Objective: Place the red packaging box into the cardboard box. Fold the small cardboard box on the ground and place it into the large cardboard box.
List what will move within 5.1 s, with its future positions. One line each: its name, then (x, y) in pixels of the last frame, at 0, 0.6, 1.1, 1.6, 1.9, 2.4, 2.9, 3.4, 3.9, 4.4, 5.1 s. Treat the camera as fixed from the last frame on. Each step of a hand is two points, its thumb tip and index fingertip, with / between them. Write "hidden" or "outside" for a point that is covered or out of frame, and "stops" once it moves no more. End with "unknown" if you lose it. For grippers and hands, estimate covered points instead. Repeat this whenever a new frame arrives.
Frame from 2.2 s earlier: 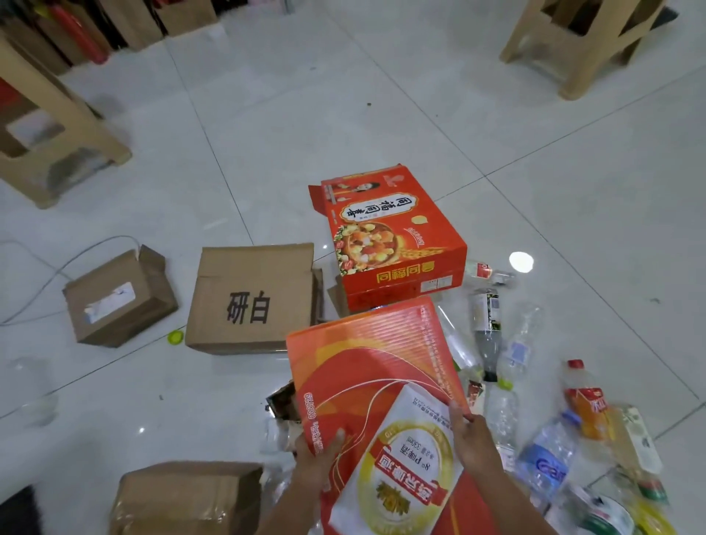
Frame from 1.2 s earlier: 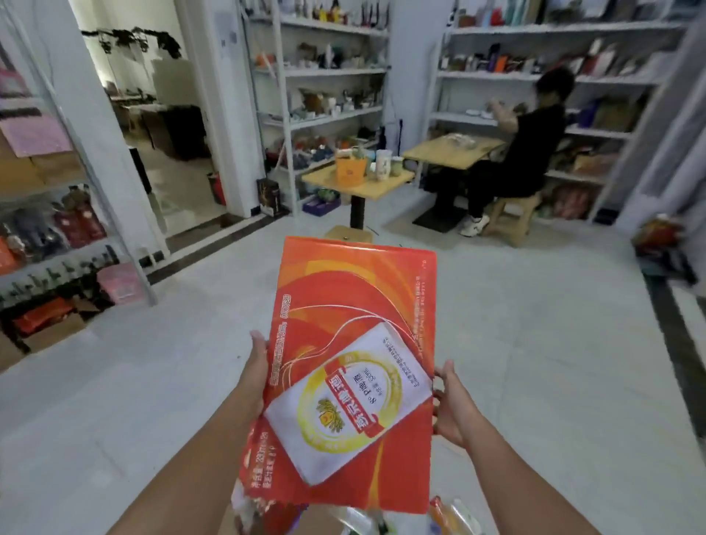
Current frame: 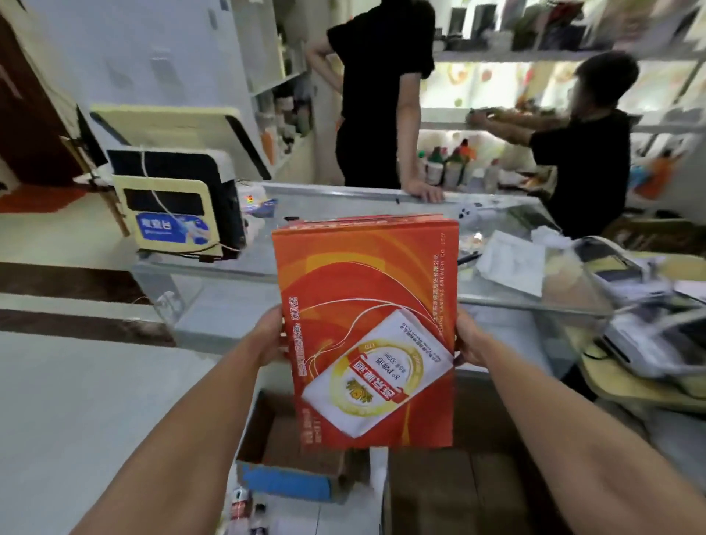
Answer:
red Yanjing beer carton: (370, 333) (498, 390) (520, 427) (474, 490) stops
left hand: (293, 303)/(303, 324) (442, 331)/(440, 358) (471, 387)/(446, 384) (475, 402)/(453, 368) (479, 434)/(463, 392) outside/(525, 490) outside outside outside outside outside
right hand: (440, 294)/(425, 322) (602, 357)/(574, 374) (605, 366)/(578, 378) (557, 423)/(566, 403) (579, 482)/(595, 465) outside outside outside outside outside outside

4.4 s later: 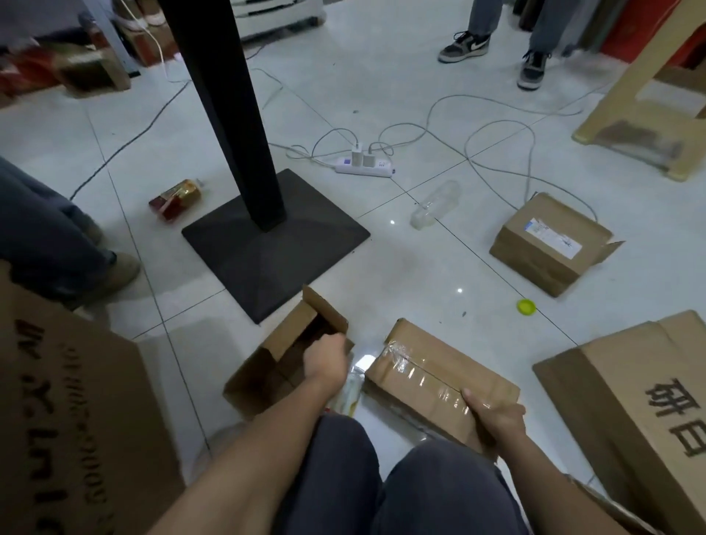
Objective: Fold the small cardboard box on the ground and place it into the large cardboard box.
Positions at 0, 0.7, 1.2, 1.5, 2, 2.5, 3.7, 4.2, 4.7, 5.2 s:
small open brown box with red label: (285, 359) (308, 356) (305, 344) (261, 231) hidden hidden hidden hidden hidden hidden
small brown box with white shipping label: (552, 243) (552, 243) (552, 243) (552, 243) (552, 243) (552, 243) (552, 243) (552, 243) (552, 243) (533, 256)
brown box printed with two black Chinese characters: (640, 414) (640, 414) (640, 414) (640, 414) (640, 414) (640, 414) (640, 414) (640, 414) (640, 414) (681, 404)
left hand: (336, 349)/(338, 348) (352, 372)/(353, 361) (287, 376)/(295, 372) (332, 383)/(328, 334) unknown
right hand: (461, 392)/(509, 412) (404, 377)/(371, 372) (450, 376)/(434, 339) (491, 313)/(473, 324) unknown

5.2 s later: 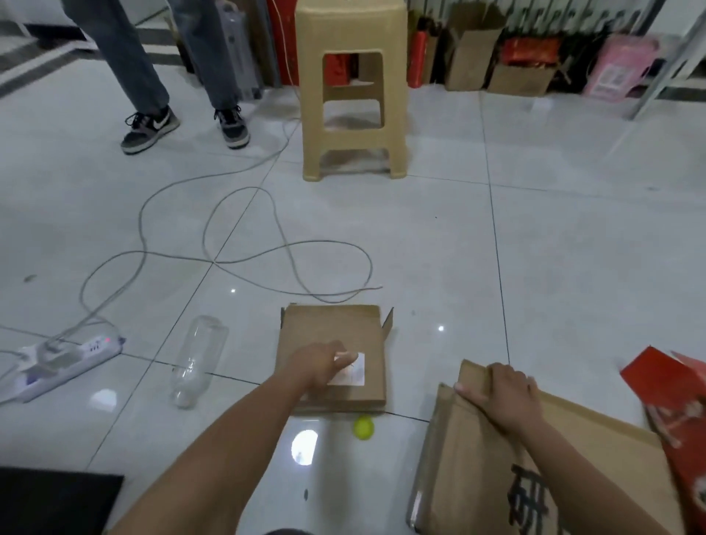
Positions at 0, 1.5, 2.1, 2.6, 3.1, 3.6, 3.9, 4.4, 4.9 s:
small brown box with white shipping label: (333, 356) (318, 450) outside hidden hidden hidden hidden hidden hidden
left hand: (349, 357)/(339, 356) (335, 451)/(323, 431) unknown
right hand: (455, 382)/(485, 376) (539, 395)/(531, 386) unknown

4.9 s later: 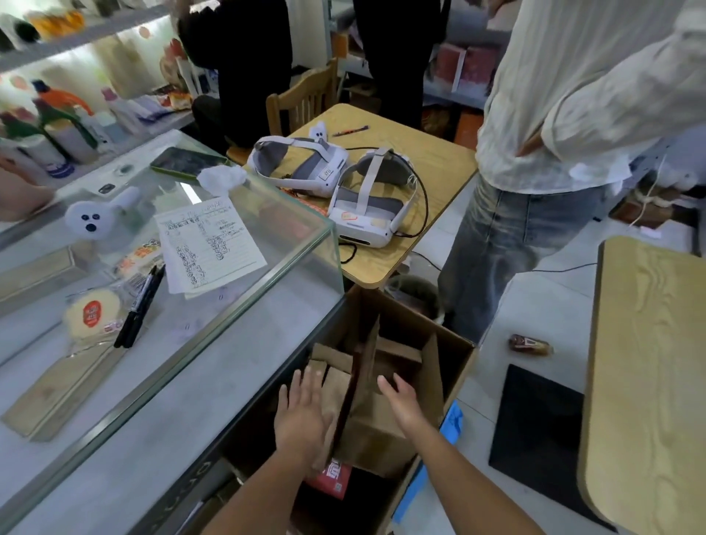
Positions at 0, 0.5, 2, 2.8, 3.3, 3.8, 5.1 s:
brown box printed with two black Chinese characters: (392, 399) (395, 350) stops
left hand: (329, 403)/(315, 366) (383, 485)/(384, 425) outside outside outside outside outside
right hand: (377, 375)/(393, 372) outside/(462, 459) outside outside outside outside outside

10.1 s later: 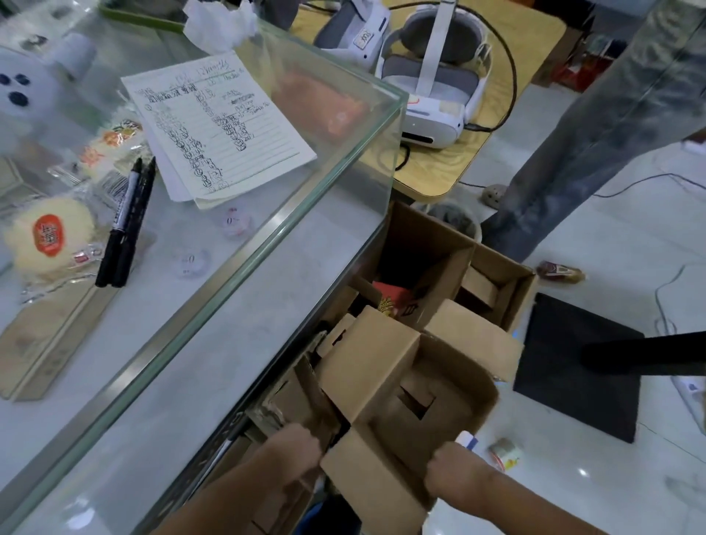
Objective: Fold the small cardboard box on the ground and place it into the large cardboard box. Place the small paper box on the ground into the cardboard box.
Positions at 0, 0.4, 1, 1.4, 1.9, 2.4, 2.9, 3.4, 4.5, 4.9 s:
blue-and-white box with brown flaps: hidden hidden (387, 410) (412, 427) (412, 427) hidden hidden hidden hidden hidden

